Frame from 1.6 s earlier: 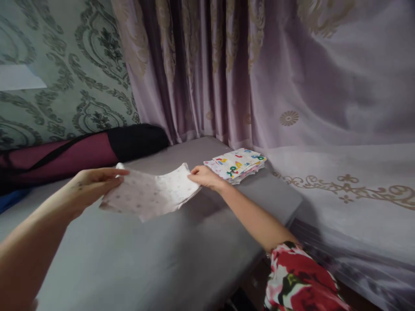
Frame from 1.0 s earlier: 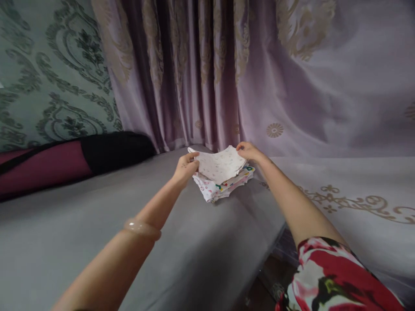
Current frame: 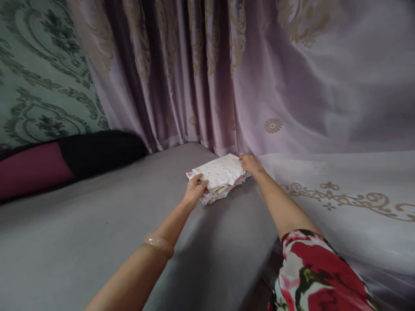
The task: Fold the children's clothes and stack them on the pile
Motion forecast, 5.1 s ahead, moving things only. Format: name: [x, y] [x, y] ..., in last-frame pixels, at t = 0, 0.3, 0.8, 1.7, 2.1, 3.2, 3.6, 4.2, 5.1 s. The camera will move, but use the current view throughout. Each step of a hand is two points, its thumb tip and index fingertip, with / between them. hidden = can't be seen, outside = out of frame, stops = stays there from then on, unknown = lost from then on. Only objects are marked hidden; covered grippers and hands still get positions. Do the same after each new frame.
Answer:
white baby shirt with blue trim: hidden hidden hidden hidden hidden hidden hidden outside [9, 272]
left hand: [208, 181]/[203, 175] [207, 188]/[206, 183] [191, 212]/[193, 200] [11, 289]/[12, 271] outside unknown
right hand: [244, 162]/[239, 159] [236, 160]/[235, 160] [223, 162]/[225, 159] unknown

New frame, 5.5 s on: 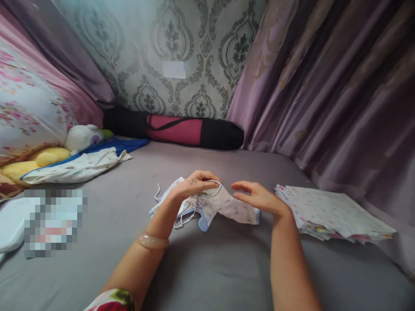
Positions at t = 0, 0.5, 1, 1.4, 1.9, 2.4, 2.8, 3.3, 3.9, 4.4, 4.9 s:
white baby shirt with blue trim: [206, 202] [207, 199] [211, 197] [212, 197] [212, 196] [211, 195] [202, 190] [190, 187] [197, 167] [204, 178] [199, 172]
left hand: [219, 186]/[219, 186] [216, 179]/[215, 178] [205, 195]/[206, 192] [206, 192]/[205, 193] [206, 188]/[204, 186] [198, 178]/[200, 178] [180, 159]/[182, 160] [163, 145]/[162, 147] [165, 129]/[168, 133] [176, 141]/[176, 144] [175, 134]/[181, 137]
right hand: [235, 197]/[232, 191] [221, 181]/[224, 184] [234, 171]/[238, 176] [233, 174]/[237, 176] [237, 172]/[239, 176] [236, 172]/[238, 176] [229, 172]/[232, 174] [229, 157]/[231, 158] [242, 152]/[240, 151] [244, 153]/[240, 157] [245, 155]/[240, 156]

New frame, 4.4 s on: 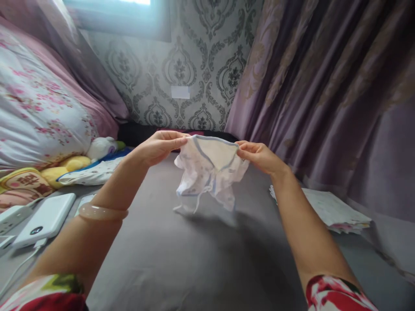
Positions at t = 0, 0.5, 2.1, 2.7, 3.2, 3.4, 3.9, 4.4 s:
white baby shirt with blue trim: [209, 172] [205, 168] [205, 246] [202, 237] [202, 209] [202, 202] [203, 203] [202, 199]
left hand: [190, 144]/[189, 147] [190, 139]/[192, 143] [166, 180]/[163, 183] [185, 191]/[181, 196] [189, 176]/[185, 178] [189, 171]/[187, 174] [194, 171]/[191, 174] [194, 170]/[193, 167]
right hand: [237, 151]/[235, 156] [239, 153]/[236, 156] [241, 184]/[240, 188] [220, 197]/[223, 199] [217, 180]/[219, 181] [216, 176]/[218, 177] [214, 174]/[213, 175] [221, 169]/[220, 170]

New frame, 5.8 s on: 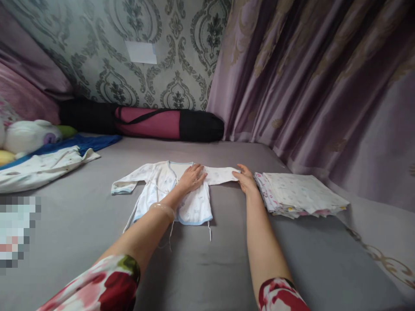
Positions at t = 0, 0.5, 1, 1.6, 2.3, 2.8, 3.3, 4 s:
left hand: [205, 174]/[204, 168] [204, 177]/[204, 169] [204, 177]/[205, 169] [196, 170]/[195, 162] [127, 176]/[128, 179] [135, 174]/[131, 174] [141, 168]/[141, 164] [135, 170]/[142, 163]
right hand: [233, 173]/[236, 165] [239, 176]/[233, 173] [208, 176]/[209, 169] [225, 176]/[229, 170] [175, 167]/[177, 170] [174, 167]/[176, 168] [167, 163]/[170, 164] [166, 164]/[164, 164]

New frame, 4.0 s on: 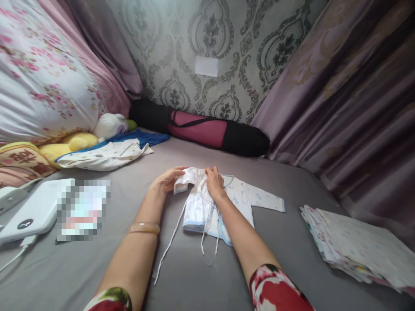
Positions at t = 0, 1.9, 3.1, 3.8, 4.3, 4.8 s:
left hand: [186, 175]/[190, 168] [166, 166]/[162, 169] [206, 200]/[206, 202] [204, 209]/[205, 210] [219, 212]/[219, 214] [223, 222]/[222, 218]
right hand: [209, 173]/[205, 172] [198, 176]/[196, 169] [220, 200]/[217, 205] [224, 218]/[221, 217] [227, 208]/[222, 202] [222, 204]/[221, 197]

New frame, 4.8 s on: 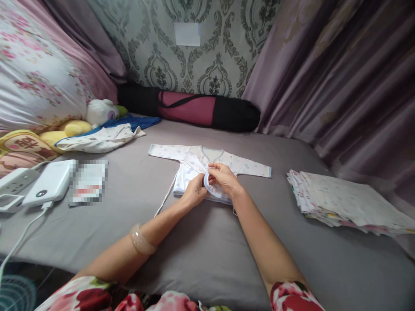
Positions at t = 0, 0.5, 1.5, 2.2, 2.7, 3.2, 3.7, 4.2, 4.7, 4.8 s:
left hand: [209, 186]/[209, 183] [186, 190]/[184, 183] [174, 190]/[178, 182] [179, 189]/[177, 189] [201, 181]/[201, 184] [201, 183]/[195, 168] [195, 177]/[195, 170] [209, 183]/[203, 187] [203, 183]/[201, 186] [202, 183]/[200, 187]
right hand: [208, 171]/[208, 166] [208, 176]/[206, 174] [239, 203]/[235, 196] [238, 203]/[236, 210] [210, 159]/[210, 162] [212, 161]/[211, 160] [216, 156]/[213, 157] [220, 164]/[214, 161] [218, 159]/[215, 159] [217, 158]/[214, 156]

